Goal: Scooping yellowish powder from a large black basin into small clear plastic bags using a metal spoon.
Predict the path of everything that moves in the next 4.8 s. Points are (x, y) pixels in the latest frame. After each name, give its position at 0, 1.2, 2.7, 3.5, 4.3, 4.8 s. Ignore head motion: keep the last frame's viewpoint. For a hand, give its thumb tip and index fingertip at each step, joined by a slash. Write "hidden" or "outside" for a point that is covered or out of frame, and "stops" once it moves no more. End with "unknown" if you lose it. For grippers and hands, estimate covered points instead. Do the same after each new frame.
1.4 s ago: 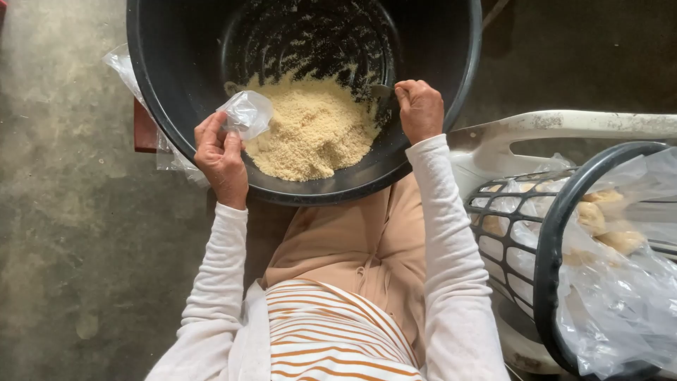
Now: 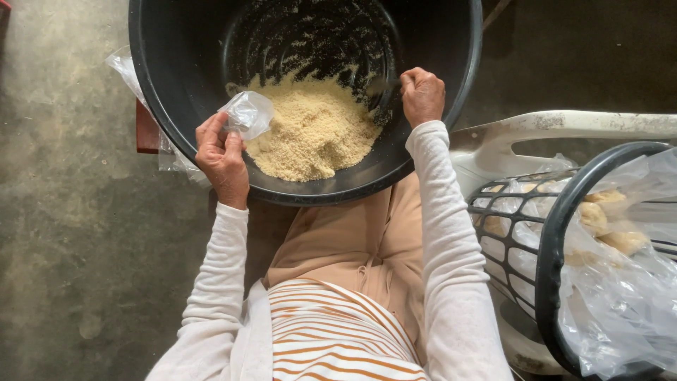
metal spoon: (391, 84) (374, 65) (353, 64) (356, 87) (355, 75) (342, 69)
small clear plastic bag with powder: (248, 114) (248, 115) (190, 112) (193, 110) (183, 112) (179, 114)
left hand: (236, 133)/(229, 113) (235, 134)/(228, 114) (160, 130)/(129, 110) (163, 126)/(134, 107) (165, 132)/(136, 112) (162, 133)/(133, 114)
right hand: (405, 76)/(401, 78) (385, 65)/(380, 59) (371, 82)/(365, 75) (386, 82)/(371, 82) (379, 87)/(370, 76) (360, 80)/(353, 70)

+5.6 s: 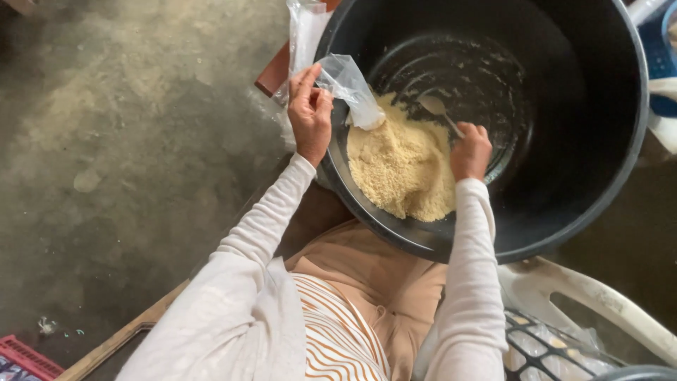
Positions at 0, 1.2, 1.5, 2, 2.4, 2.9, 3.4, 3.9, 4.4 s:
metal spoon: (447, 119) (392, 102) (398, 119) (401, 86) (415, 117) (437, 127) (450, 155) (490, 161) (485, 190)
small clear plastic bag with powder: (351, 91) (335, 61) (337, 60) (331, 62) (343, 53) (386, 56) (417, 75) (445, 113) (441, 120)
left hand: (326, 96)/(322, 67) (312, 48)/(309, 8) (313, 42)/outside (309, 52)/(299, 8) (324, 41)/outside (375, 49)/(383, 9) (397, 82)/(417, 67) (442, 129)/(461, 118) (442, 138)/(468, 130)
right hand: (462, 145)/(459, 126) (415, 117)/(403, 104) (431, 121)/(412, 117) (425, 108)/(414, 90) (446, 118)/(433, 117) (450, 145)/(441, 127) (460, 178)/(456, 160) (503, 165)/(496, 162) (520, 202)/(510, 195)

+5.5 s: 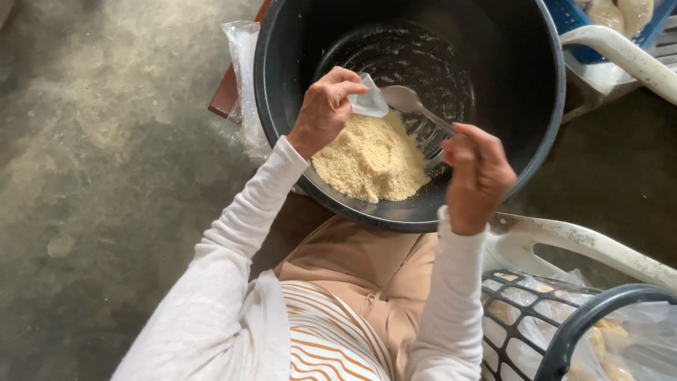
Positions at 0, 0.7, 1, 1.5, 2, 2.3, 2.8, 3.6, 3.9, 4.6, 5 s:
metal spoon: (428, 114) (425, 179) (403, 181) (385, 166) (392, 178) (402, 168) (400, 173) (408, 146) (381, 131) (421, 197) (453, 173)
small clear plastic bag with powder: (366, 98) (344, 66) (341, 90) (349, 108) (349, 119) (342, 117) (353, 109) (346, 106) (345, 103) (364, 116) (366, 117)
left hand: (346, 101)/(367, 89) (326, 50)/(346, 32) (320, 92)/(331, 70) (337, 116)/(348, 99) (361, 139)/(375, 123) (348, 141)/(362, 125) (359, 135)/(377, 123) (359, 142)/(377, 121) (358, 140)/(374, 115) (356, 135)/(369, 105) (355, 135)/(369, 106)
right hand: (458, 140)/(462, 126) (449, 178)/(442, 178) (416, 175)/(411, 173) (396, 184)/(393, 169) (412, 177)/(407, 178) (422, 174)/(420, 172) (426, 171)/(419, 171) (439, 153)/(432, 150) (389, 145)/(385, 137) (433, 184)/(425, 184) (464, 170)/(463, 171)

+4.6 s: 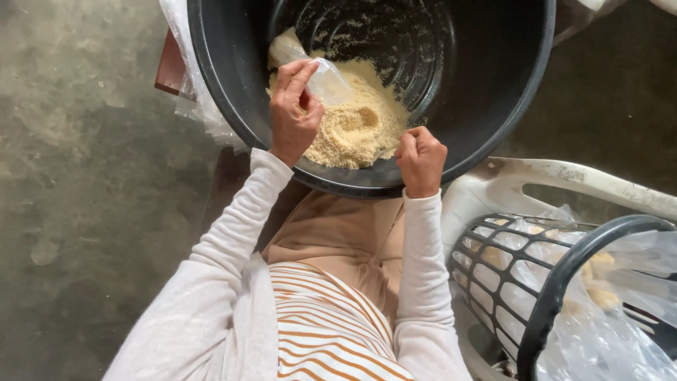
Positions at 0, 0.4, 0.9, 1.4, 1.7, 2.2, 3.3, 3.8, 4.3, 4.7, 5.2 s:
metal spoon: (397, 155) (429, 122) (398, 119) (398, 116) (367, 121) (376, 134) (366, 82) (393, 129) (403, 113) (348, 74) (373, 63)
small clear plastic bag with powder: (315, 72) (317, 73) (320, 73) (314, 74) (316, 75) (316, 75) (313, 54) (315, 27) outside (324, 12) (288, 0)
left hand: (312, 97)/(317, 58) (310, 96)/(317, 59) (310, 95)/(316, 59) (314, 97)/(320, 64) (315, 99)/(323, 65) (318, 102)/(328, 70) (298, 68)/(310, 31) unknown
right hand: (407, 138)/(399, 140) (441, 117)/(440, 119) (416, 133)/(412, 122) (418, 120)/(414, 115) (382, 133)/(380, 124) (393, 128)/(388, 129) (399, 109)/(389, 98) (411, 126)/(406, 127) (436, 117)/(430, 117) (382, 73)/(377, 70) (394, 62)/(391, 59)

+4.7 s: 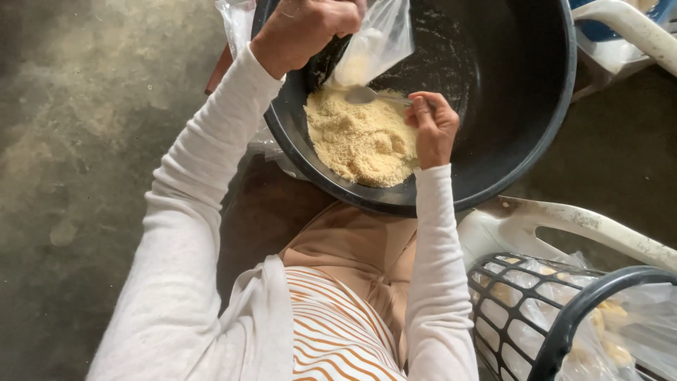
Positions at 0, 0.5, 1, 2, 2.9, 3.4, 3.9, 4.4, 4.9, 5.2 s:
metal spoon: (385, 98) (406, 92) (354, 91) (377, 75) (399, 128) (416, 155) (465, 138) (407, 110) (442, 156) (404, 168)
small clear plastic bag with powder: (378, 42) (350, 28) (273, 14) (295, 30) (365, 64) (379, 104) (363, 99) (378, 102) (370, 71) (372, 83)
left hand: (353, 21)/(340, 33) (317, 8)/(323, 9) (242, 1)/(238, 3) (268, 16)/(273, 18) (346, 62)/(368, 32) (372, 109)/(405, 85) (384, 119)/(418, 94) (376, 107)/(409, 79) (347, 76)/(369, 40) (352, 94)/(372, 54)
right hand: (416, 102)/(413, 99) (426, 94)/(424, 91) (373, 88)/(369, 85) (397, 81)/(393, 76) (418, 131)/(414, 128) (450, 158)/(442, 154) (507, 148)/(502, 144) (418, 123)/(419, 114) (471, 162)/(465, 157) (422, 161)/(416, 159)

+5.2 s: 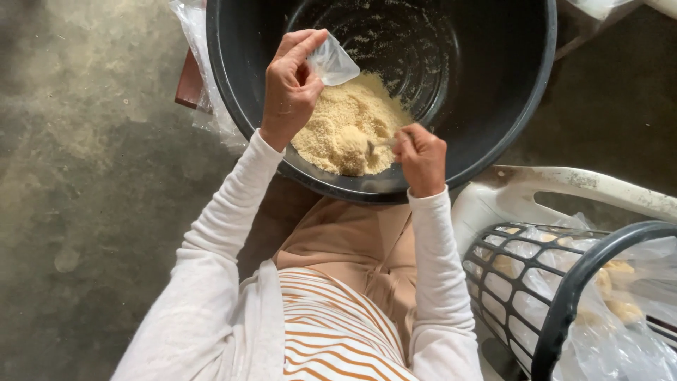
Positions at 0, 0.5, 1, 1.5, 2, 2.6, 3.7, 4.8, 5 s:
metal spoon: (384, 144) (385, 118) (396, 135) (423, 89) (371, 59) (431, 120) (353, 120) (398, 129) (421, 115)
small clear plastic bag with powder: (332, 61) (349, 79) (349, 82) (347, 80) (343, 56) (282, 49) (300, 59) (339, 80) (343, 84)
left hand: (315, 76)/(326, 30) (332, 86)/(353, 49) (338, 91)/(361, 56) (347, 88)/(375, 52) (318, 61)/(338, 24) (265, 61)/(262, 13) (285, 75)/(287, 28) (320, 89)/(344, 54) (328, 91)/(354, 56)
right hand: (401, 134)/(395, 133) (399, 114)/(394, 113) (431, 131)/(423, 128) (463, 88)/(456, 84) (393, 82)/(390, 70) (443, 116)/(443, 118) (368, 121)/(365, 121) (433, 122)/(426, 120) (466, 110)/(458, 104)

